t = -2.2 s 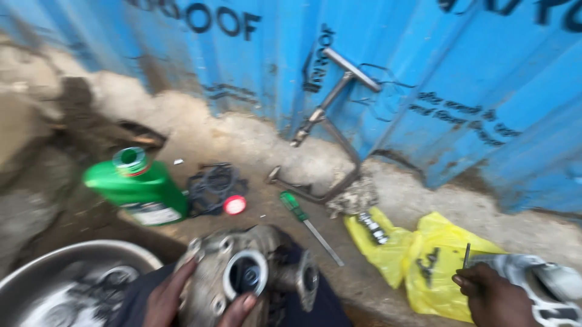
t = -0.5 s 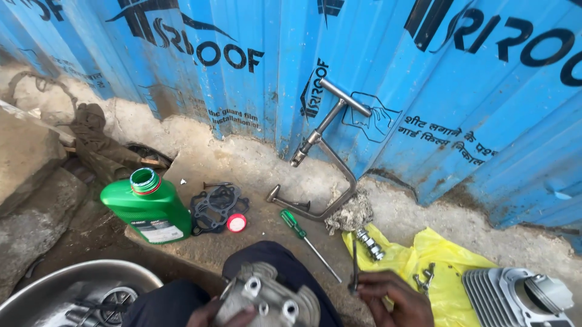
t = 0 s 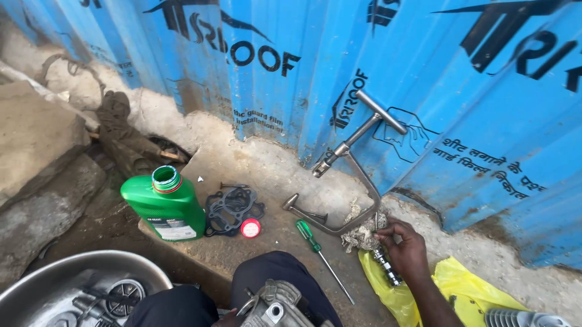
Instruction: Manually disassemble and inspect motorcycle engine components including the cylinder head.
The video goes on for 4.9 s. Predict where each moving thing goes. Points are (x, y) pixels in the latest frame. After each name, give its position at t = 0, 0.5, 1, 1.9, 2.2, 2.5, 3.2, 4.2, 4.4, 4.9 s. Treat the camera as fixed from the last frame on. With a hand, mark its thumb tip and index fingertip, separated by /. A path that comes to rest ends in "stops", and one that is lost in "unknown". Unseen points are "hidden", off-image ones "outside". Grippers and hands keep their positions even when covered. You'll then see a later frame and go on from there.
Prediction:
metal cylinder head: hidden (299, 313) outside stops
engine valve: (387, 236) (488, 206) (434, 218) (390, 297) hidden hidden hidden (483, 265) (465, 253) (434, 263)
off-white cotton waste rag: (364, 233) (439, 228) (389, 253) (330, 189) (431, 249) (463, 296) (450, 279) (379, 228) (378, 214) (380, 231)
right hand: (376, 238)/(378, 238) (485, 229)/(495, 231) (434, 249)/(440, 239) outside/(412, 326) (407, 274)/(409, 250) (442, 276)/(434, 250) (409, 278)/(407, 280) (497, 309)/(481, 297) (485, 275)/(459, 273) (439, 284)/(420, 293)

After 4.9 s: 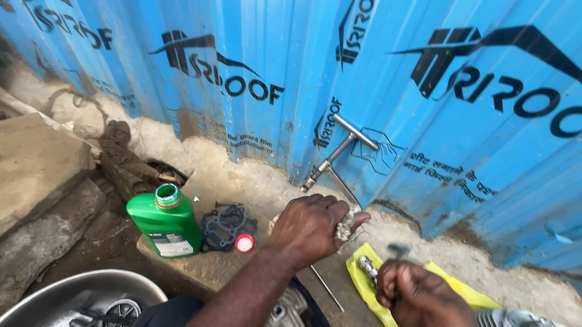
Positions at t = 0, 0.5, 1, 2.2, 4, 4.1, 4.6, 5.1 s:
metal cylinder head: (289, 312) (289, 312) hidden hidden (230, 315) (228, 322) (222, 325) (309, 187)
engine valve: (398, 255) (398, 262) (391, 251) (119, 197) (214, 187) (259, 202) (385, 269) (391, 234)
off-white cotton waste rag: (346, 225) (376, 214) hidden hidden (324, 259) stops
left hand: (368, 221)/(339, 221) (405, 217)/(375, 219) (368, 273)/(369, 261) (194, 317)/(199, 299) (242, 324)/(241, 306) outside/(241, 303) (236, 308)/(221, 247) (184, 127)/(212, 129)
right hand: (403, 272)/(388, 283) (393, 269)/(394, 248) (381, 261)/(380, 245) (121, 209)/(121, 192) (231, 187)/(221, 189) (275, 201)/(262, 201) (405, 281)/(382, 271) (424, 270)/(426, 240)

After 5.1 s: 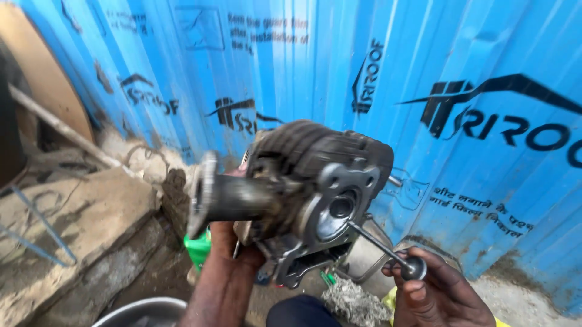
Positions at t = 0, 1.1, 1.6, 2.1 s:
metal cylinder head: (309, 200) (325, 211) (337, 245) (299, 312)
engine valve: (387, 250) (381, 238) hidden hidden
left hand: (231, 168)/(249, 169) (260, 208)/(265, 198) (326, 243)/(303, 197) (311, 323)/(281, 286)
right hand: (413, 278)/(417, 255) (398, 257)/(407, 234) unknown

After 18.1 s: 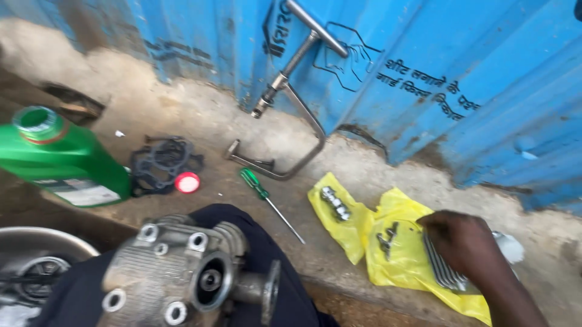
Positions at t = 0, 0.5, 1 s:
right hand: (424, 232)/(421, 226) (416, 235)/(417, 232) (393, 213)/(393, 206)

